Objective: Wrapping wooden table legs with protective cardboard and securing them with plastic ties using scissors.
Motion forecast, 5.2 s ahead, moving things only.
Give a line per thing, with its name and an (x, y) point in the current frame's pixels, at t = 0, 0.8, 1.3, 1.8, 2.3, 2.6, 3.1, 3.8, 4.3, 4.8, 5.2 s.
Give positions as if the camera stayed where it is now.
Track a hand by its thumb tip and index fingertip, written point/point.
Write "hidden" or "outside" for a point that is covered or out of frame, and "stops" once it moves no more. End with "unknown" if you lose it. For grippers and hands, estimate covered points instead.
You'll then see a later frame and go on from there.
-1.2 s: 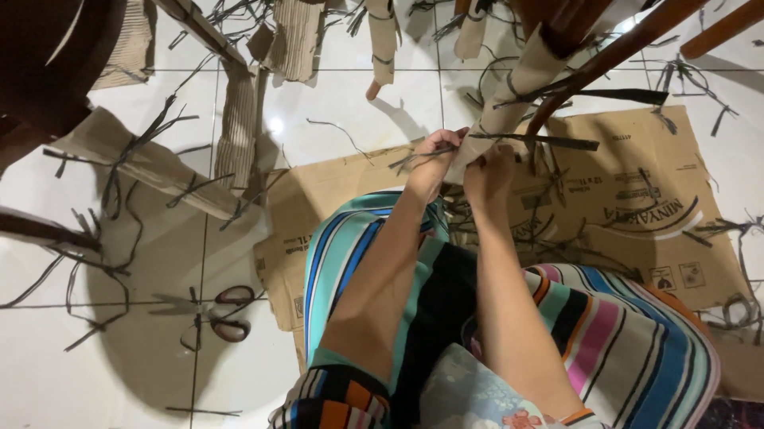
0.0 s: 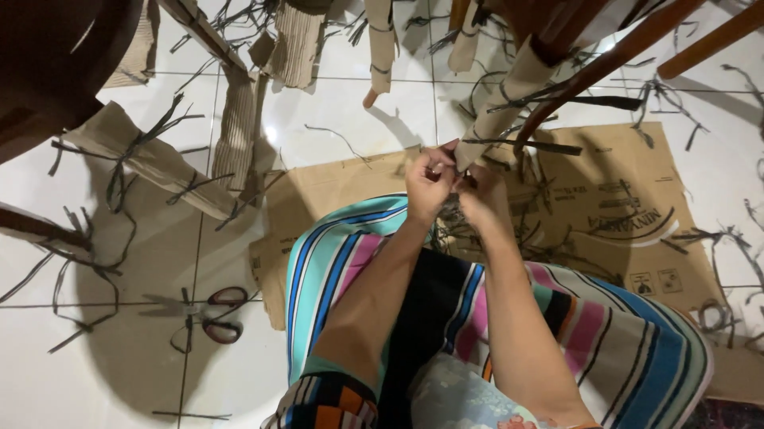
black plastic tie: (460, 174) (448, 192) (472, 207) (475, 199) (483, 197) (482, 200) (485, 201) (483, 196) stops
left hand: (448, 164)/(452, 164) (410, 262)/(472, 250) (458, 207)/(452, 211) (478, 197)/(465, 195) (475, 194)/(464, 192) (480, 193)/(471, 191) (483, 201)/(474, 192) (485, 207)/(478, 193) (484, 194)/(478, 197) (491, 189)/(488, 187) (488, 193)/(481, 191)
right hand: (459, 179)/(459, 183) (509, 177)/(495, 174) (503, 199)/(488, 195) (496, 209)/(485, 206) (506, 208)/(495, 197) (492, 229)/(484, 215) (494, 204)/(507, 194) (491, 199)/(487, 193) (490, 199)/(493, 193) (490, 196)/(490, 196) (499, 197)/(492, 195)

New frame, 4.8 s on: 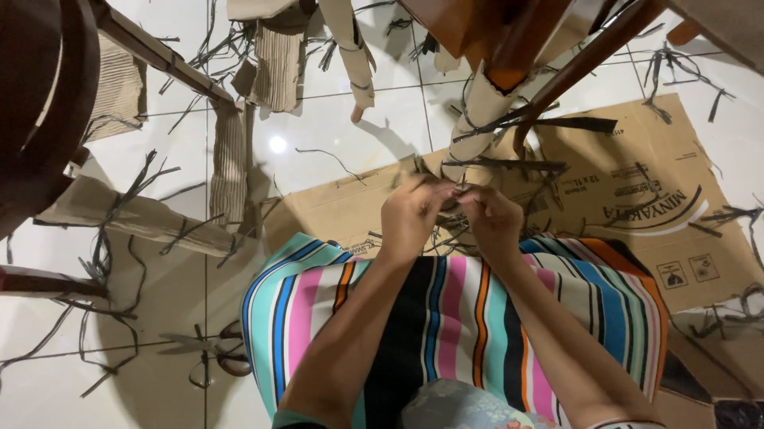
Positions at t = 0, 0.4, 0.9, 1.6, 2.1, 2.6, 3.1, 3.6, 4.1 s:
black plastic tie: (460, 189) (456, 191) (454, 193) (450, 184) (454, 167) (456, 168) (459, 160) (460, 167) (462, 168)
left hand: (453, 190)/(451, 188) (455, 193)/(449, 191) (443, 200)/(439, 209) (439, 187)/(442, 181) (422, 164)/(435, 167) (425, 156)/(434, 161) (452, 173)/(451, 172) (452, 170)/(454, 162) (454, 172)/(456, 162)
right hand: (458, 195)/(457, 195) (468, 195)/(457, 195) (470, 193)/(463, 189) (474, 192)/(467, 199) (482, 177)/(487, 178) (481, 171)/(487, 180) (470, 178)/(481, 185) (458, 196)/(470, 198) (456, 200)/(468, 202)

